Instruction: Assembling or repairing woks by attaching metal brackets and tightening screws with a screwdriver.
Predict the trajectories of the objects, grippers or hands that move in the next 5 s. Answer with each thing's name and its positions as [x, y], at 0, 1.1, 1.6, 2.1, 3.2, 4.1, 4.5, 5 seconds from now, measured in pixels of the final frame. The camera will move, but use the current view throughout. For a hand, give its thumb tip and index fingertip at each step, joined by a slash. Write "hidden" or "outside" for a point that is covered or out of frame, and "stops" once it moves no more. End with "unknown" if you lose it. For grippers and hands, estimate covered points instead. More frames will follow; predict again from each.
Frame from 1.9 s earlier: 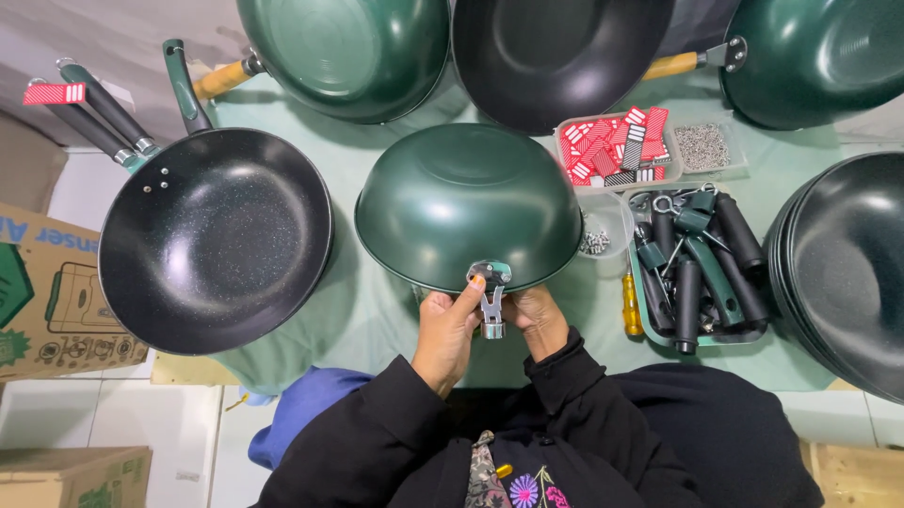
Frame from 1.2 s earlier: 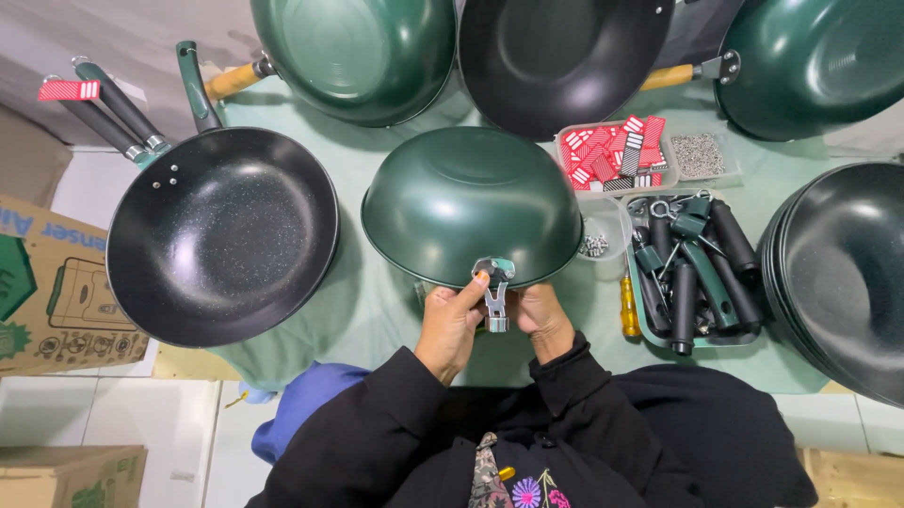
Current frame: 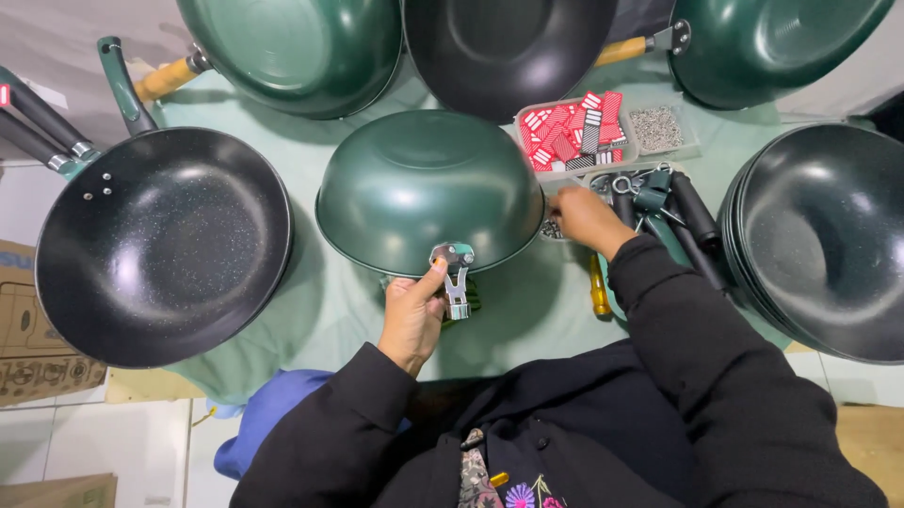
small silver nut: hidden hidden [494, 227] [451, 252] [456, 248] [462, 249] stops
left hand: [445, 260]/[442, 250] [449, 258]/[448, 252] [452, 255]/[451, 250] [449, 253]/[451, 248] [454, 253]/[455, 250] [460, 253]/[461, 254] [461, 258]/[463, 258] [460, 262]/[464, 261]
right hand: [557, 219]/[555, 214] [563, 194]/[565, 194] [500, 225]/[498, 223] [455, 247]/[456, 253] [455, 245]/[465, 245] [467, 253]/[462, 245] [465, 253]/[467, 249] [472, 253]/[465, 250]

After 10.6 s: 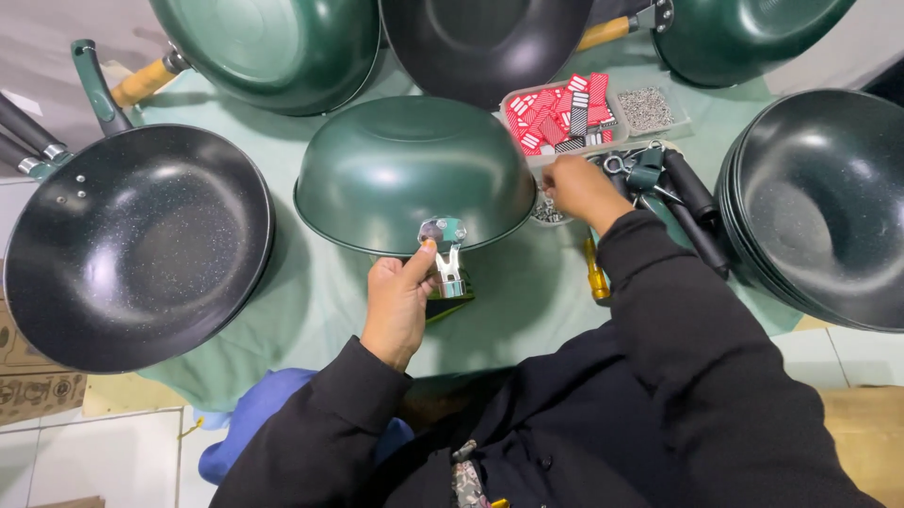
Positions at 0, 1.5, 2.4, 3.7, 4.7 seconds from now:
small silver screw: hidden [541, 164] [436, 242] [438, 236] [423, 239]
left hand: [433, 245]/[431, 243] [427, 247]/[422, 233] [435, 252]/[432, 242] [433, 250]/[425, 243] [417, 249]/[413, 237]
right hand: [549, 196]/[553, 188] [544, 173]/[547, 170] [460, 261]/[461, 256] [464, 254]/[464, 227] [628, 85]/[620, 71]

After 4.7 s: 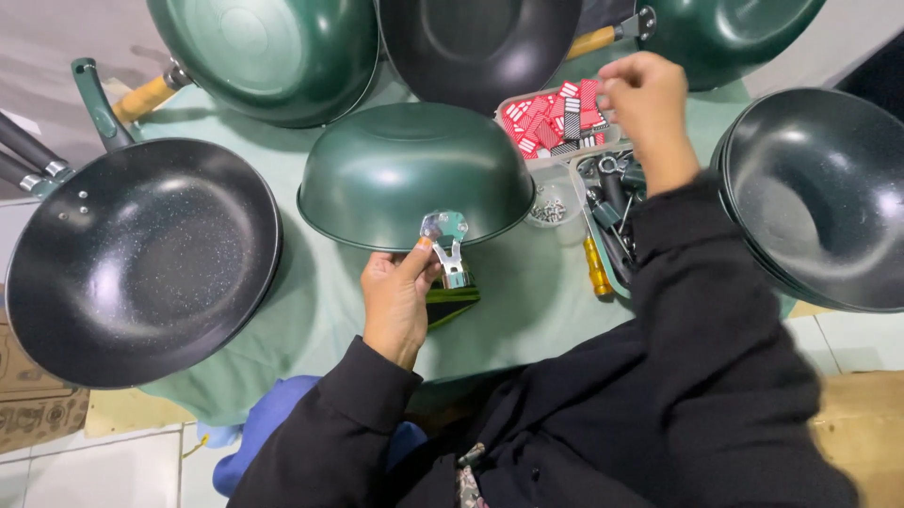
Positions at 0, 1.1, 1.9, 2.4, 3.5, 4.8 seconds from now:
metal handle bracket: [448, 246] [448, 250] [449, 251] [450, 252] [454, 262] [455, 265]
small silver nut: hidden hidden hidden [495, 151] [423, 238] [429, 241]
right hand: [614, 88]/[605, 75] [530, 197]/[535, 194] [531, 200]/[532, 195] [503, 162]/[498, 147] [430, 235]/[434, 240] [434, 240]/[438, 241]

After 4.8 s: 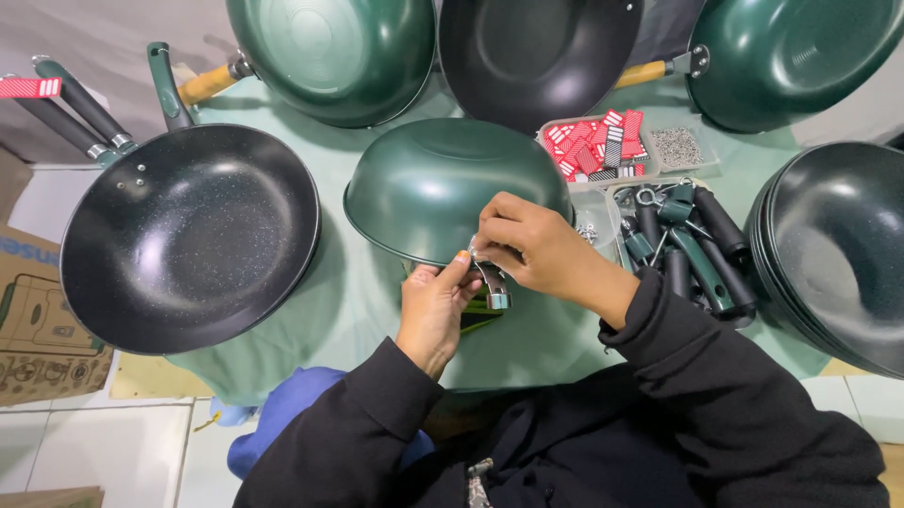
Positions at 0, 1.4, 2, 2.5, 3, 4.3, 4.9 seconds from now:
right hand: [478, 250]/[482, 251] [482, 241]/[476, 255] [487, 230]/[480, 245] [476, 248]/[477, 254] [482, 242]/[480, 248] stops

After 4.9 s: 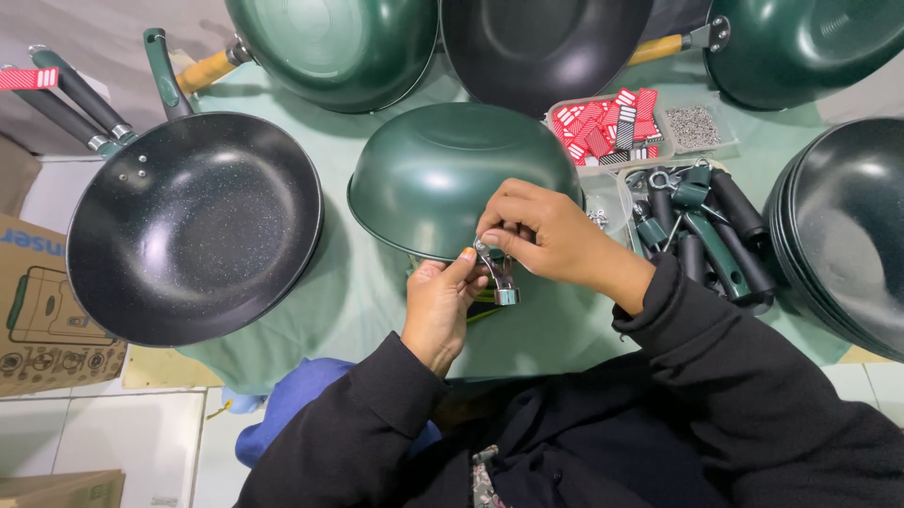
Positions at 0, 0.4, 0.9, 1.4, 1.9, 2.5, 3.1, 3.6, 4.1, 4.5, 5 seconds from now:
metal handle bracket: [500, 267] [499, 271] [499, 271] [500, 272] [500, 275] [495, 259] [494, 263] [494, 263] [493, 259] [492, 256] [490, 241]
small silver nut: [480, 243] [477, 247] [479, 244] [477, 247] [476, 249] [475, 240] [473, 241] [472, 241] [473, 240] [472, 239] [470, 223]
left hand: [469, 253]/[469, 251] [469, 252]/[469, 248] [469, 253]/[469, 252] [470, 253]/[470, 250] [469, 254]/[467, 248] [475, 249]/[464, 239] [478, 254]/[463, 238] [477, 256]/[462, 239] [479, 254]/[462, 237] [474, 249]/[461, 237] [461, 226]/[458, 220]
right hand: [484, 232]/[490, 239] [487, 235]/[482, 250] [481, 235]/[489, 240] [482, 236]/[477, 245] [468, 243]/[490, 243] [513, 214]/[510, 212] [494, 225]/[493, 229] [484, 226]/[494, 229] [506, 224]/[515, 222] [522, 265]/[516, 169] [549, 188]/[521, 144]

